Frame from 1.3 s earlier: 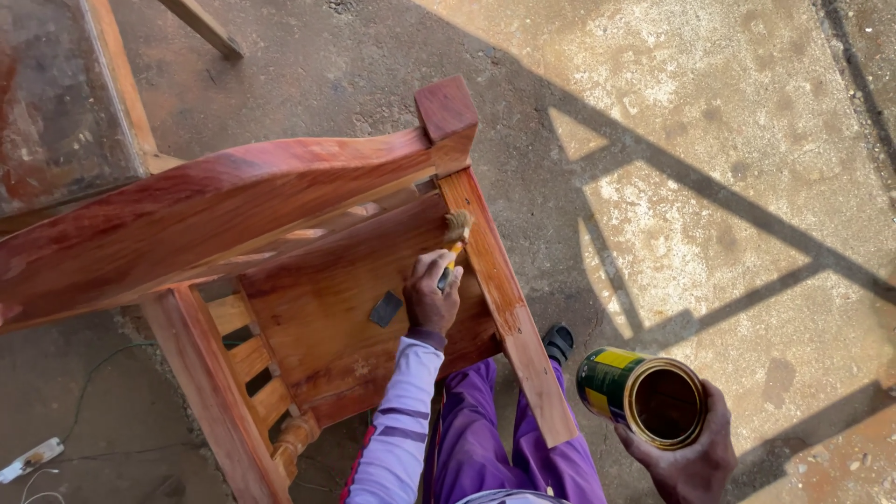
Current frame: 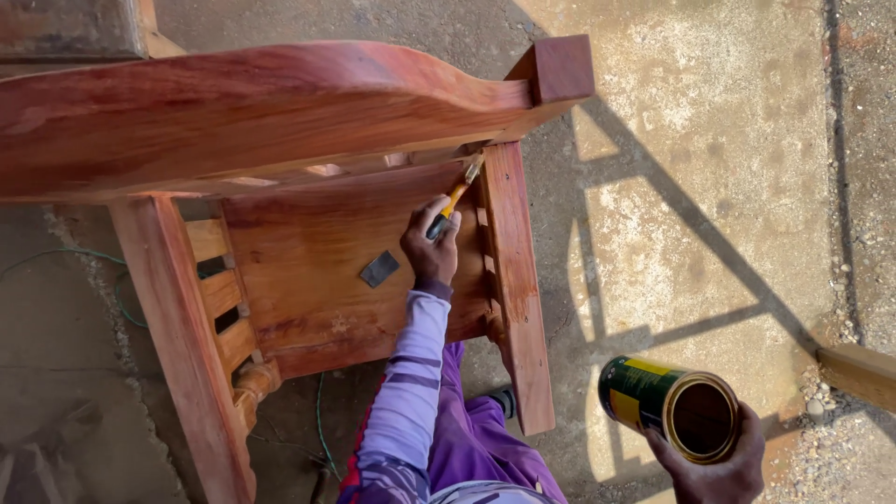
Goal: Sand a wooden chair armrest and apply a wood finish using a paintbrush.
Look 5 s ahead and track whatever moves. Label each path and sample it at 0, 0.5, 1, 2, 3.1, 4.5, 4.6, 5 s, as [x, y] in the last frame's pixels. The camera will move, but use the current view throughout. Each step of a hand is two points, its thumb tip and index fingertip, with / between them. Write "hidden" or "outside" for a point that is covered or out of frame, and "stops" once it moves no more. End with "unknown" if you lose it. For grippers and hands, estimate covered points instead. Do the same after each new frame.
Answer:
yellow-handled paintbrush: [454, 199] [442, 197] [436, 202] [446, 215] [453, 208] [475, 384] [463, 357] [467, 321]
green and yellow can of wood finish: [671, 407] [659, 384] [659, 392] [576, 369] [413, 306] stops
left hand: [457, 221]/[446, 207] [444, 216]/[433, 203] [433, 209]/[427, 197] [440, 222]/[436, 210] [450, 221]/[442, 209] [476, 382]/[467, 369] [464, 368]/[456, 355] [465, 329]/[458, 318]
right hand: [653, 431]/[728, 401] [652, 413]/[718, 372] [651, 422]/[696, 374] [559, 395]/[621, 348] [488, 377]/[512, 350] [559, 360]/[547, 380] stops

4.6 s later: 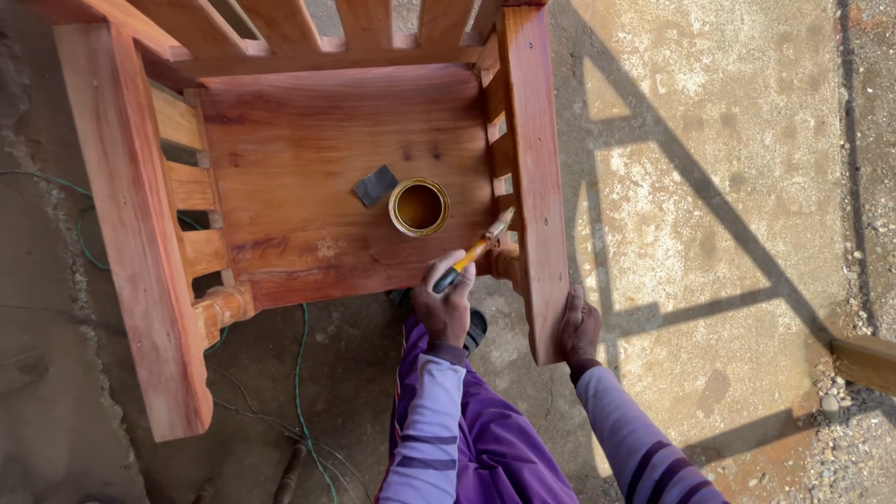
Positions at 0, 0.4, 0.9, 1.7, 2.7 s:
yellow-handled paintbrush: [473, 252] [481, 204] [478, 151] [453, 239] [505, 239]
left hand: [474, 263]/[464, 252] [479, 212]/[470, 202] [475, 168]/[465, 154] [445, 240]/[448, 227] [510, 270]/[504, 248]
right hand: [579, 288]/[563, 317] [578, 287]/[562, 315] [606, 376]/[585, 386] [615, 459]/[598, 478] [610, 460]/[589, 471]

